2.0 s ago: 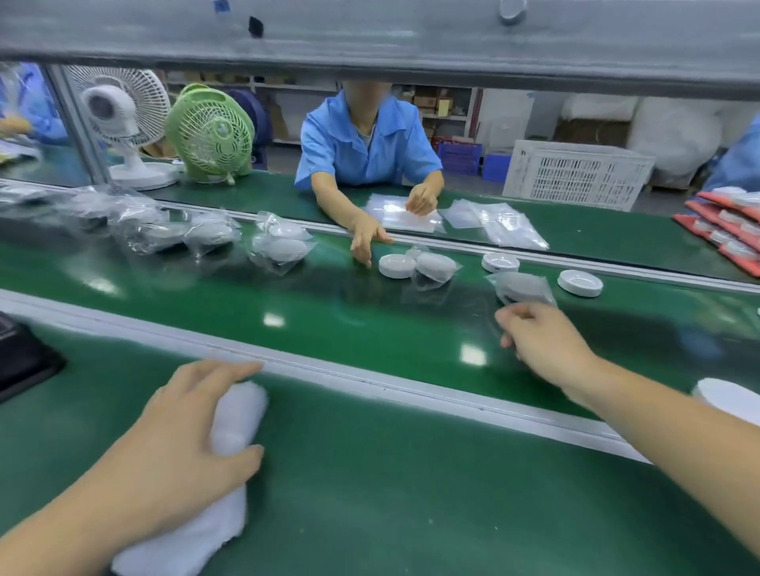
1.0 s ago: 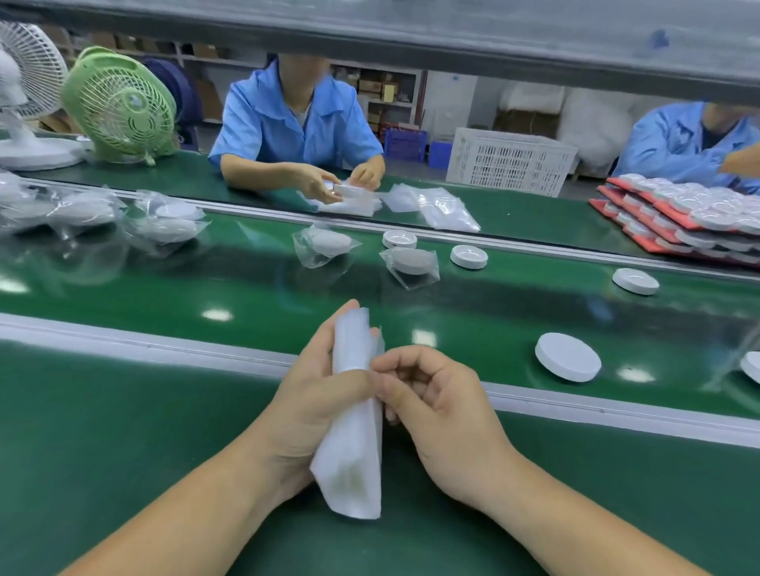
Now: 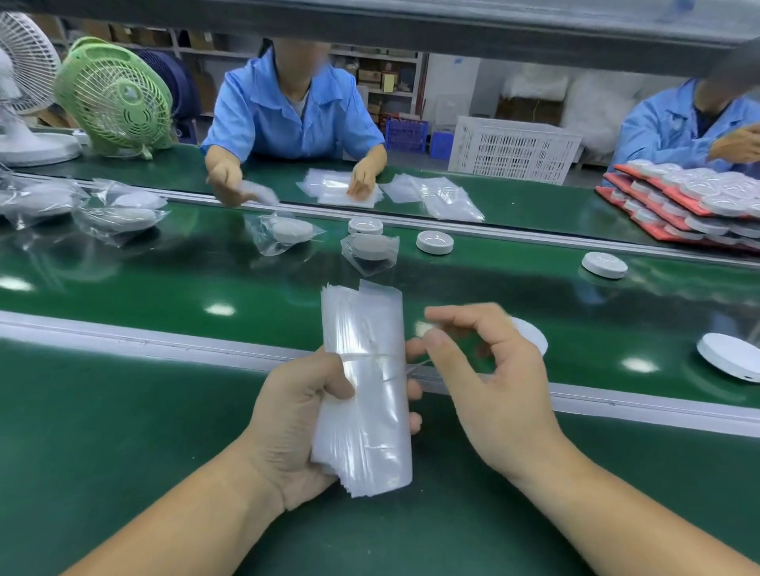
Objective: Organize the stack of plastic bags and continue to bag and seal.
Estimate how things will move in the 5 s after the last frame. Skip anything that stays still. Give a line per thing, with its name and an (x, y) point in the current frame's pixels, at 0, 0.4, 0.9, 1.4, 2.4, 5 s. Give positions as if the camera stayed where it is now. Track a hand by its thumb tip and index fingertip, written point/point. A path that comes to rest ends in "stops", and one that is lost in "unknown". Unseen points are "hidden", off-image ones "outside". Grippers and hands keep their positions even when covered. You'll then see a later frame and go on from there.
stack of clear plastic bags: (366, 390) (364, 389) (396, 414) (394, 419) (387, 414) hidden
thin white tie strip: (386, 361) (379, 381) (427, 395) (446, 400) (445, 386) hidden
white plastic disc: (528, 336) (521, 326) (578, 381) (664, 463) stops
left hand: (357, 412)/(411, 363) (375, 356)/(417, 341) (428, 418)/(433, 356) (424, 440)/(433, 364) (409, 436)/(425, 364) unknown
right hand: (435, 332)/(431, 307) (502, 337)/(497, 305) (535, 439)/(523, 387) (414, 379)/(417, 387) (402, 395)/(405, 379) unknown

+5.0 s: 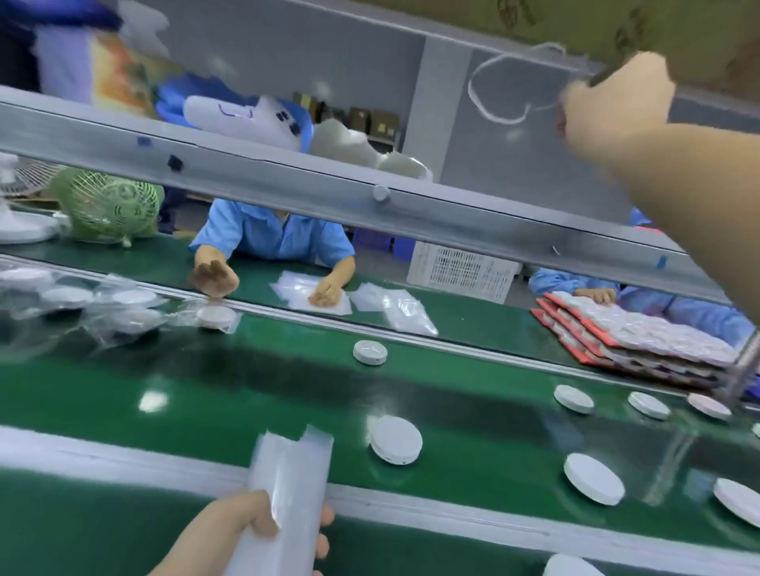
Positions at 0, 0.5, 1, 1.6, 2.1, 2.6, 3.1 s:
stack of clear plastic bags: hidden (281, 534) (280, 530) (331, 540) (330, 555) (343, 528) (346, 529)
white plastic disc: (394, 439) (394, 439) (383, 447) (629, 574) outside stops

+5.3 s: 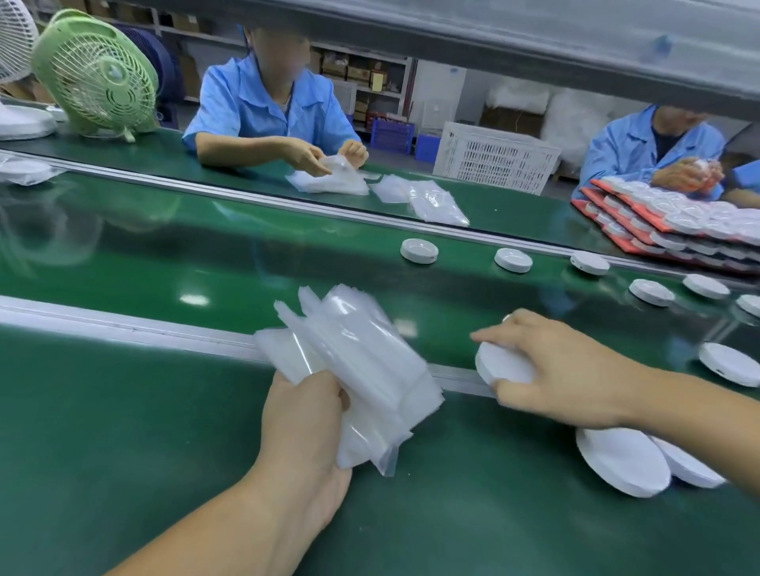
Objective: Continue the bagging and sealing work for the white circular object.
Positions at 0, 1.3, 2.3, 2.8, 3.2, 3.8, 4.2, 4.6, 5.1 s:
stack of clear plastic bags: (356, 371) (415, 414) (355, 375) (230, 425) (262, 444) (313, 472) (316, 483) (312, 477) (50, 460)
white plastic disc: (505, 362) (564, 420) stops
white plastic disc: (755, 376) (755, 376) (755, 376) (755, 376) (755, 376) (755, 376) (755, 376) (755, 376) (239, 284)
left hand: (339, 400)/(343, 364) (416, 386)/(404, 354) (341, 353)/(340, 311) (238, 399)/(239, 351) (314, 407)/(295, 344) (329, 429)/(320, 372) (333, 433)/(326, 383) (327, 429)/(323, 379) (110, 443)/(165, 400)
right hand: (498, 389)/(467, 338) (441, 390)/(448, 320) (376, 339)/(379, 314) (328, 382)/(353, 327) (362, 409)/(391, 334) (347, 382)/(340, 351) (351, 371)/(353, 370) (347, 378)/(375, 325) (230, 286)/(250, 255)

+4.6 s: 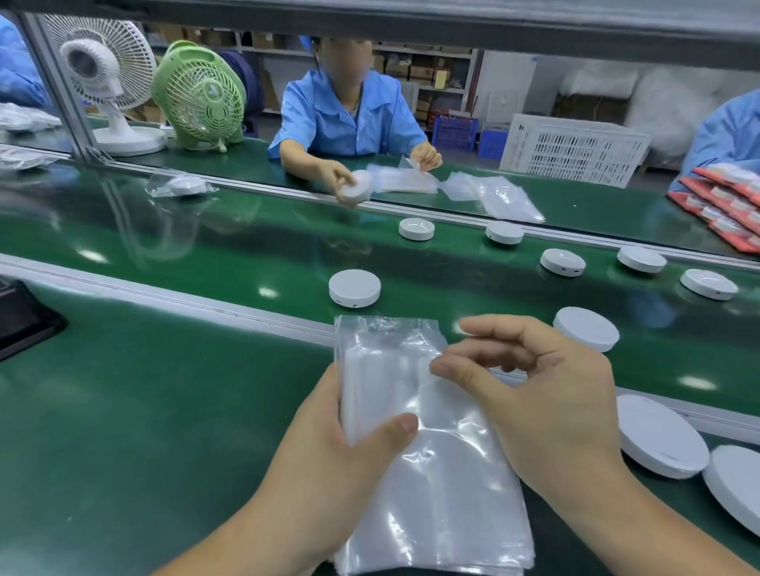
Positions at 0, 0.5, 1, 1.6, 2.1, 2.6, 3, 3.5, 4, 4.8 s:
stack of clear plastic bags: (425, 449) (207, 428) (267, 414) (280, 402) (299, 396) (288, 423) (263, 413) stops
white plastic disc: (354, 287) (326, 277) (386, 264) (494, 299) (451, 332) (638, 423) (665, 418) (545, 475) (562, 476) (540, 518)
white plastic disc: (585, 329) (585, 329) (585, 329) (472, 313) (426, 352) (608, 441) (594, 435) stops
clear plastic bag: hidden hidden hidden hidden hidden hidden (382, 436) (455, 497) (455, 506) (550, 535)
left hand: (413, 415)/(411, 366) (228, 408)/(267, 376) (285, 384)/(340, 337) (282, 519)/(277, 342) (305, 477)/(356, 335) (309, 505)/(361, 373) (393, 417)/(384, 419) (456, 484)/(456, 488) (469, 519)/(463, 511) (530, 462)/(514, 427)
right hand: (433, 368)/(464, 317) (316, 279)/(332, 251) (373, 274)/(380, 255) (473, 332)/(472, 286) (426, 379)/(418, 311) (586, 470)/(567, 388) (620, 445)/(616, 374) (543, 498)/(526, 457) (566, 486)/(567, 450) (530, 572)/(509, 454)

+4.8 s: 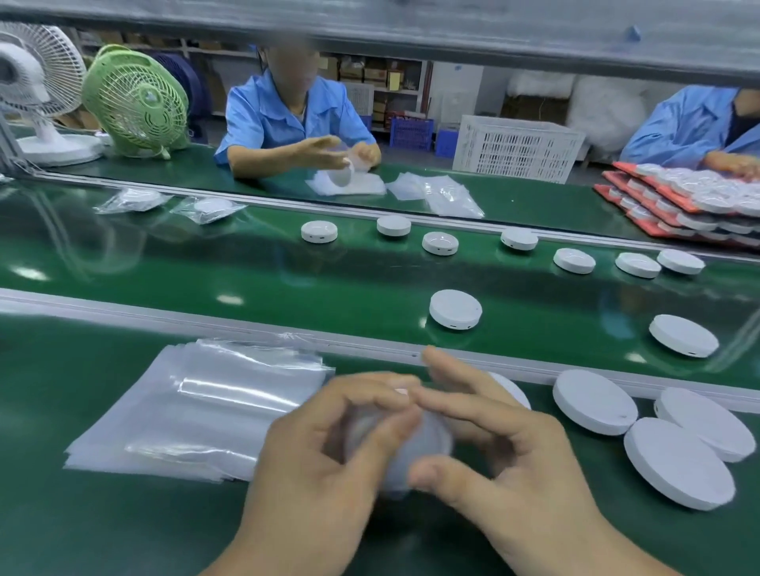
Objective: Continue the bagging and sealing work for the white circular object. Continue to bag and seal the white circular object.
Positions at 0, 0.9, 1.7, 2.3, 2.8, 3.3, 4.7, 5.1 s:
white plastic disc: (398, 442) (296, 202) stops
white plastic disc: (455, 309) (398, 297) (405, 394) (442, 243) (349, 211) stops
white plastic disc: (683, 335) (683, 335) (683, 335) (683, 335) (520, 298) (452, 416) hidden hidden
clear plastic bag: (398, 449) (290, 206) stops
clear plastic bag: hidden (359, 433) (394, 428) (430, 239) (343, 215) stops
clear plastic bag: hidden hidden hidden (361, 357) (376, 399) (386, 391) (381, 422) (430, 412)
left hand: (422, 415)/(410, 389) (389, 468)/(371, 485) (446, 473)/(438, 371) (401, 439)/(398, 429) (398, 460)/(404, 456) (393, 407)/(407, 399) (395, 451)/(400, 447) (450, 503)/(425, 422)
right hand: (410, 492)/(405, 410) (379, 312)/(397, 294) (435, 419)/(440, 395) (468, 241)/(470, 247) (514, 318)/(527, 300) (462, 434)/(430, 418) (489, 414)/(476, 389) (470, 431)/(471, 417)

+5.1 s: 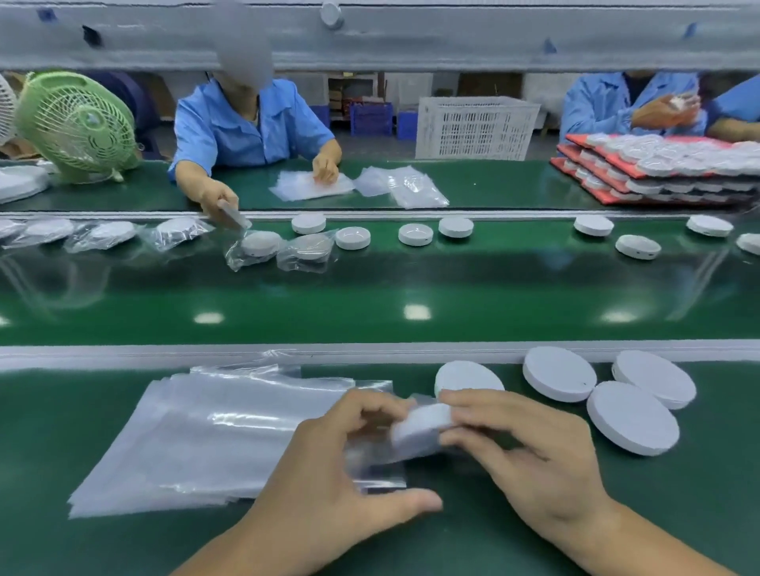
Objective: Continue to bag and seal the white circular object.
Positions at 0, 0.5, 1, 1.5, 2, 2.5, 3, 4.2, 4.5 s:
white plastic disc: (468, 381) (468, 381) (468, 381) (481, 413) (437, 420) (429, 435) (429, 446) (477, 423) (437, 428)
white plastic disc: (422, 428) (460, 418) (401, 245) (348, 245) stops
clear plastic bag: (389, 437) (451, 416) (398, 247) (342, 250) stops
clear plastic bag: hidden hidden (391, 428) (379, 445) (376, 444) (368, 454) (375, 446) (395, 474) (378, 452)
left hand: (435, 491)/(406, 421) (394, 374)/(381, 348) (406, 467)/(410, 458) (387, 457)/(389, 463) (384, 445)/(392, 448) (392, 459)/(400, 447) (386, 444)/(392, 445) (430, 474)/(438, 454) (392, 439)/(399, 444)
right hand: (447, 424)/(447, 410) (407, 349)/(446, 368) (387, 273)/(387, 282) (460, 385)/(470, 398) (465, 423)/(445, 424) (449, 436)/(448, 435) (454, 455)/(438, 458) (483, 412)/(456, 370) (467, 435)/(435, 450)

